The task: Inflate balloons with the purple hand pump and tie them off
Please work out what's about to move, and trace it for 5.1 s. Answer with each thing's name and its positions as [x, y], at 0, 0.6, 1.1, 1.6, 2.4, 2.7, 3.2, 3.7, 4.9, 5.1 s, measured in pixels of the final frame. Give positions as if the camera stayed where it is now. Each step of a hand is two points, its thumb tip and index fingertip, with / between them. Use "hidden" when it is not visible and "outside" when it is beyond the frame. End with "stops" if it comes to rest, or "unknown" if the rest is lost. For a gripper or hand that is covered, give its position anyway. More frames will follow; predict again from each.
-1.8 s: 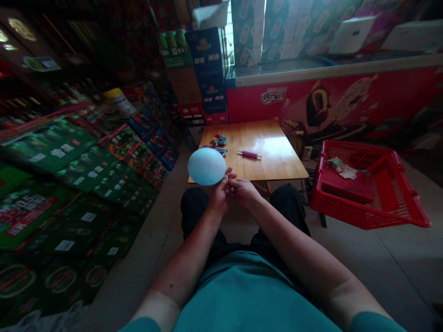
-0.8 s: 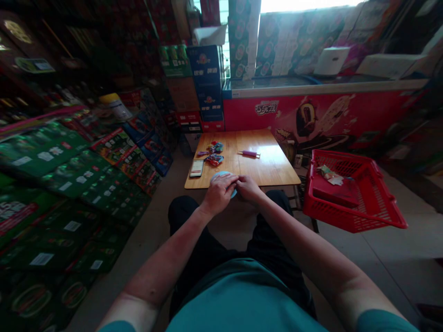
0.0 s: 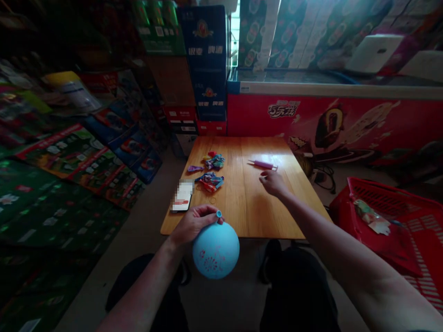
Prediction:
light blue patterned balloon: [216, 249] [216, 222] [203, 241] [195, 240] [200, 223] [202, 244] [211, 327] outside outside outside
purple hand pump: [263, 165] [240, 162] [220, 172] stops
thin rubber band: hidden hidden hidden hidden [210, 185] [208, 206] [215, 269] [223, 303] [220, 305] [224, 294]
left hand: [221, 215]/[221, 218] [225, 200]/[226, 203] [216, 213]/[218, 215] [208, 211]/[210, 214] [199, 196]/[203, 195] [203, 214]/[208, 211] [218, 275]/[216, 268] [223, 309]/[217, 297] [220, 303]/[218, 291] [214, 306]/[209, 293]
right hand: [260, 180]/[259, 178] [243, 166]/[243, 163] [223, 172]/[223, 169] [211, 172]/[210, 173] [211, 185]/[213, 186] [207, 209]/[211, 209] [215, 271]/[220, 267] [222, 309]/[225, 303] [220, 311]/[232, 323] [230, 292]/[237, 300]

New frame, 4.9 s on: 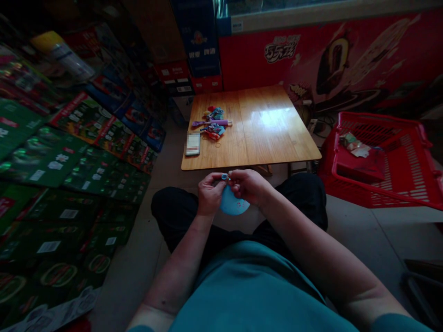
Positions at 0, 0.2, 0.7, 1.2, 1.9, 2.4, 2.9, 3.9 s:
right hand: [227, 175]/[235, 179] [233, 169]/[238, 174] [224, 171]/[226, 176] [234, 170]/[237, 171] [228, 173]/[231, 175] [229, 175]/[231, 176] [221, 177]/[224, 182] [235, 167]/[239, 169]

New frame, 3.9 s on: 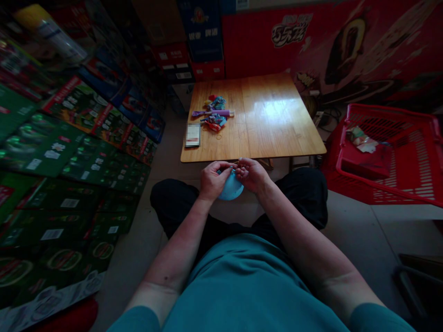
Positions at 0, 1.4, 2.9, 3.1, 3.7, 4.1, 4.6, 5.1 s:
light blue patterned balloon: [231, 187] [232, 168] [224, 128] [224, 130] [225, 135] stops
thin rubber band: [234, 166] hidden [226, 114] [225, 114] hidden hidden hidden hidden
left hand: [233, 167]/[233, 166] [235, 148]/[230, 147] [224, 112]/[223, 112] [223, 113]/[223, 113] [229, 117]/[230, 114] [225, 115]/[229, 113] [226, 116]/[226, 116] [228, 115]/[224, 115]
right hand: [236, 160]/[240, 163] [231, 146]/[240, 145] [227, 109]/[230, 114] [227, 110]/[230, 114] [227, 113]/[230, 116] [226, 114]/[227, 115] [223, 111]/[226, 116] [219, 110]/[224, 118]

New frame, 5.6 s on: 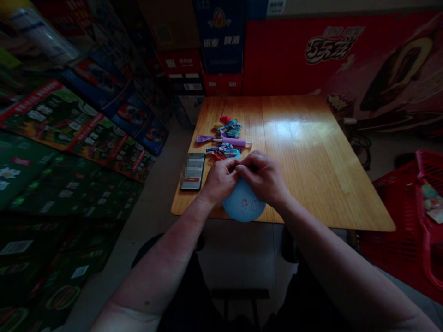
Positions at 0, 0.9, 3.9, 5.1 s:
light blue patterned balloon: [244, 200] [244, 185] outside outside
left hand: [248, 168]/[248, 169] [180, 160]/[189, 154] [254, 327]/[258, 326] [270, 330]/[264, 312]
right hand: [238, 166]/[242, 171] [252, 166]/[254, 168] outside [329, 308]/[337, 281]

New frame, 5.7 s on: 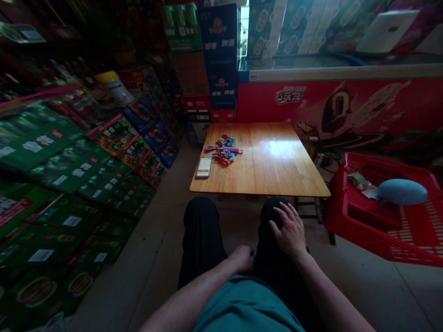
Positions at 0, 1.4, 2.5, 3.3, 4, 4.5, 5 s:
orange balloon: [224, 160] [225, 156] [225, 154] [225, 154] [221, 151] [210, 151] [215, 150]
left hand: [255, 259]/[253, 258] [224, 154]/[224, 155] [222, 149]/[221, 151] [226, 149]/[227, 151] [223, 148]/[222, 149] [209, 146]/[208, 147] [216, 145]/[214, 147]
right hand: [272, 221]/[275, 208] [238, 156]/[237, 159] [232, 156]/[234, 159] [240, 151]/[239, 150] [236, 149]/[236, 148] [238, 159]/[238, 160] [240, 157]/[239, 159]

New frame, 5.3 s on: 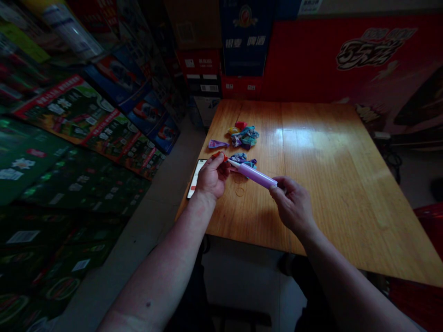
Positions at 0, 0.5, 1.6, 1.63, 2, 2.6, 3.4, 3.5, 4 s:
left hand: [225, 152]/[222, 156] [228, 155]/[225, 158] [236, 159]/[234, 160] [237, 160]/[235, 160] [236, 160]/[235, 159] [238, 161]/[236, 161] [239, 158]/[247, 153] [240, 158]/[247, 156] [234, 155]/[242, 154]
right hand: [271, 185]/[268, 187] [267, 185]/[264, 186] [270, 181]/[266, 190] [271, 181]/[266, 191] [271, 180]/[267, 190] [269, 182]/[266, 181] [265, 183]/[263, 179] [265, 183]/[263, 180] [282, 175]/[271, 171]

